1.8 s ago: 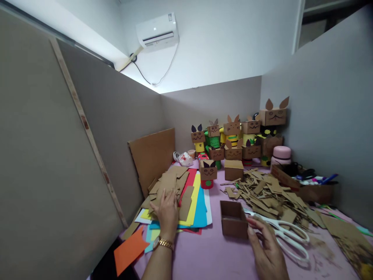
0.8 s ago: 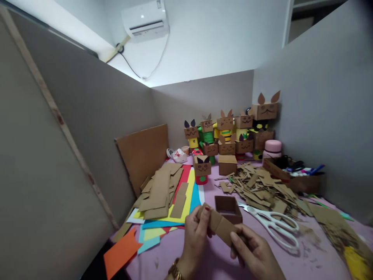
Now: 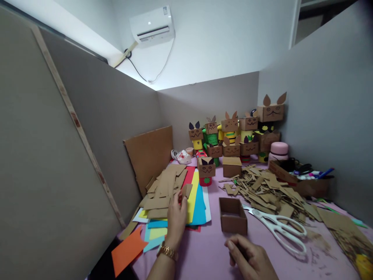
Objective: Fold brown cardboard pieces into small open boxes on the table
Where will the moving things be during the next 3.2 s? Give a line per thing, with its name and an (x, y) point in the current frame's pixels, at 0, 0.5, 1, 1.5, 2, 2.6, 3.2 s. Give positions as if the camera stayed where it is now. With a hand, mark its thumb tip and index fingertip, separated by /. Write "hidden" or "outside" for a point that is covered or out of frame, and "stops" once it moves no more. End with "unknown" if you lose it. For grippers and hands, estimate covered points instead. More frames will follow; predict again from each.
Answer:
rectangular cardboard piece: (182, 198) (193, 202) (232, 222) (233, 236) (229, 244) (249, 222) (247, 223)
small cardboard piece: hidden (188, 189) (188, 189) (188, 187) (188, 185) (235, 205) (236, 205)
left hand: (187, 197)/(185, 191) (192, 203)/(198, 195) (227, 229)/(225, 207) (193, 194)/(194, 191) (185, 190)/(186, 191) (225, 213)/(225, 213) (233, 218)/(231, 215)
right hand: (228, 242)/(228, 255) (227, 242)/(225, 254) (244, 222)/(238, 233) (245, 222)/(242, 237) (232, 230)/(233, 246) (257, 209)/(251, 219) (256, 209)/(249, 217)

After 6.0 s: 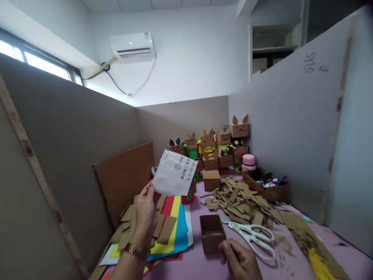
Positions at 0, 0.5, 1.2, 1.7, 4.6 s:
cardboard piece with white printed side: (175, 173) (210, 225) (176, 211) (129, 206) (156, 196)
left hand: (153, 185)/(154, 181) outside/(230, 270) (160, 235)/(158, 228) (114, 236)/(111, 230) unknown

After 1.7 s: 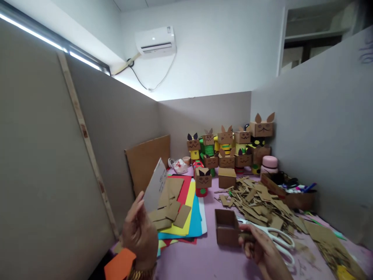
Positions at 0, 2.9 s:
cardboard piece with white printed side: (155, 186) (176, 182)
right hand: (250, 226)/(240, 229) (242, 229)/(236, 235)

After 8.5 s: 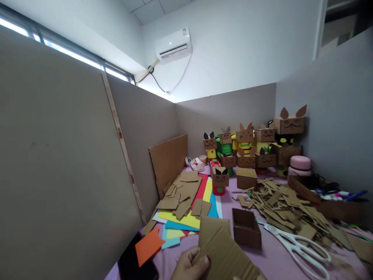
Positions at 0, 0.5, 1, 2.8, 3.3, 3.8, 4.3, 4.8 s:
small open cardboard box: (247, 228) (247, 228) (247, 228) hidden hidden (244, 217) (249, 227) (244, 236)
long wide cardboard strip: (213, 231) (221, 233) (229, 235) (259, 251) (260, 251) (199, 211) (199, 193) (202, 197)
squarish cardboard sheet: (228, 258) (187, 209) (180, 203) stops
left hand: (209, 257)/(211, 258) (181, 209)/(180, 214) (214, 213)/(213, 214) (243, 230)/(233, 203) (242, 229)/(237, 207) (240, 215)/(233, 204) (240, 221)/(240, 215) (241, 232)/(241, 224)

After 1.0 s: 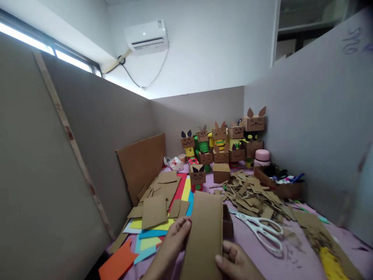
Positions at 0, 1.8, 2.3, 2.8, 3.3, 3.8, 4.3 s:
small open cardboard box: (228, 223) hidden hidden (218, 214) (223, 223) (218, 233) (221, 272)
long wide cardboard strip: (205, 236) (233, 244) (233, 244) (175, 216) (174, 197) (178, 201) (246, 208)
left hand: (189, 216)/(189, 216) (219, 226)/(209, 201) (218, 226)/(213, 204) (214, 213)/(210, 203) (215, 218)/(215, 212) (215, 230)/(216, 221) (214, 267)/(207, 227)
right hand: (219, 261)/(207, 253) (238, 231)/(239, 243) (241, 216)/(242, 236) (246, 212)/(243, 226) (227, 239)/(237, 201) (221, 258)/(225, 208) (239, 232)/(227, 225)

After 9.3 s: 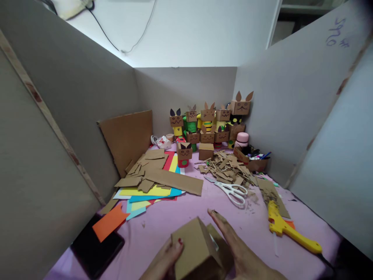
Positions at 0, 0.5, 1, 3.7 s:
small open cardboard box: (195, 249) (217, 235) (209, 243) (227, 247)
squarish cardboard sheet: (220, 247) (208, 272) (200, 270) (207, 254)
left hand: (184, 238)/(192, 226) outside/(199, 243) outside/(192, 224) outside/(196, 245)
right hand: outside/(208, 216) (227, 250)/(220, 207) (218, 250)/(209, 214) (233, 262)/(228, 223)

